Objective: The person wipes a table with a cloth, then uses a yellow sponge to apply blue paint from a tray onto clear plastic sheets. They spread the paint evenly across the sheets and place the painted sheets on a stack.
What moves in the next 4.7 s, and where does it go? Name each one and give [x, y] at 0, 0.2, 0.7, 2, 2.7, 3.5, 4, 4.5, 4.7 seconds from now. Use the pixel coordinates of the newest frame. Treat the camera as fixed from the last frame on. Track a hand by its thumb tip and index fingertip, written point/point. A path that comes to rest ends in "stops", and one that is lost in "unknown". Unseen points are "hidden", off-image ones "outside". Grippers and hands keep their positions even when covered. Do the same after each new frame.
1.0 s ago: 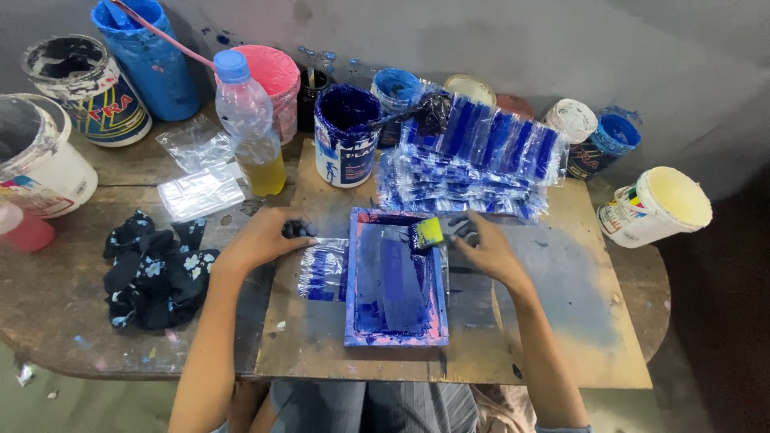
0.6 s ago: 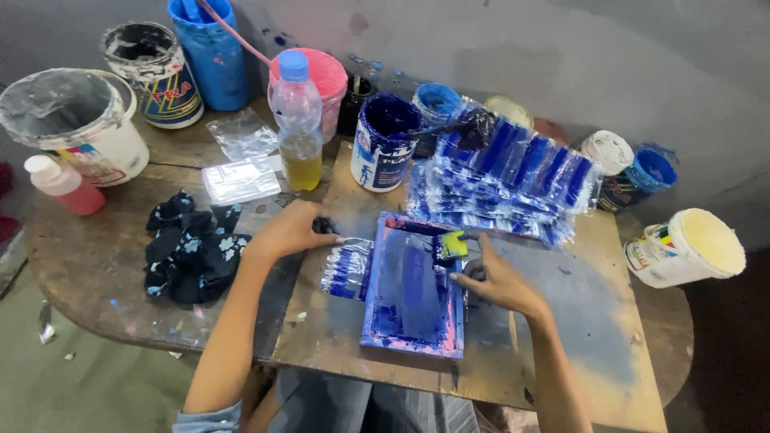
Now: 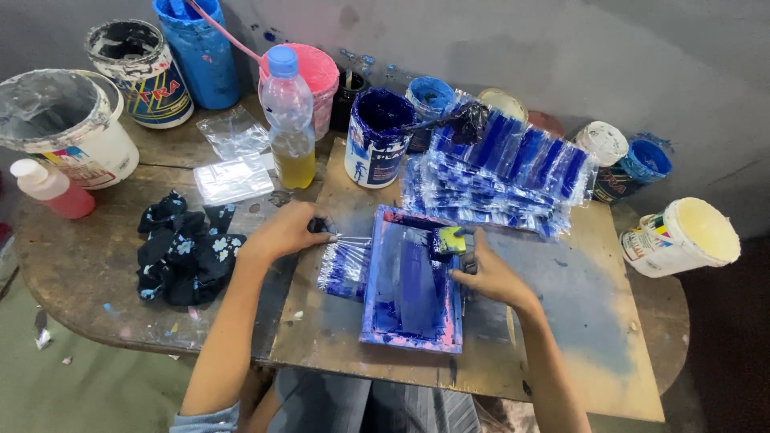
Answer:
blue screen-printing frame tray: [413, 280] [413, 279] [415, 276] [575, 302] [583, 307] stops
clear plastic sheet with blue stripes: [344, 268] [344, 268] [348, 264] [387, 271] [389, 273] [393, 270] [391, 271] [406, 277] [406, 277]
yellow sponge: [450, 241] [450, 240] [453, 239] [609, 272] [615, 280] stops
left hand: [334, 240]/[332, 229] [335, 239]/[332, 227] [334, 240]/[332, 229] [335, 229]/[336, 224] [336, 233]/[342, 210] [326, 235]/[331, 215] [329, 234]/[331, 213] [346, 223]/[341, 200] [402, 301]/[405, 265]
right hand: [456, 273]/[464, 237] [449, 281]/[473, 237] [451, 275]/[480, 233] [609, 300]/[618, 268] [478, 289]/[473, 263] [471, 298]/[472, 290] [467, 294]/[467, 264] [627, 299]/[625, 269] [616, 305]/[624, 279]

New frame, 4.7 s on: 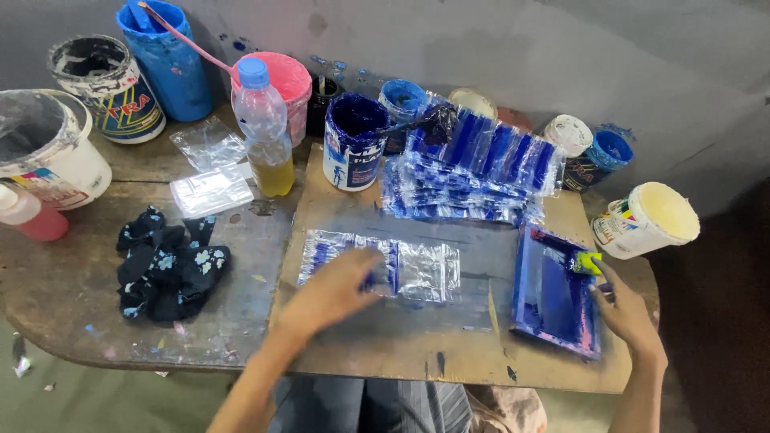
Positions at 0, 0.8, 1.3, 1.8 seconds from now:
blue screen-printing frame tray: [557, 290] [572, 288] [462, 281] [418, 286]
yellow sponge: [587, 262] [600, 252] [491, 234] [445, 244]
left hand: [386, 296]/[387, 261] [493, 357]/[477, 306] [375, 327]/[374, 288] [315, 297]/[314, 266]
right hand: [589, 285]/[594, 260] [606, 286]/[607, 252] [495, 265]/[489, 230] [453, 273]/[448, 240]

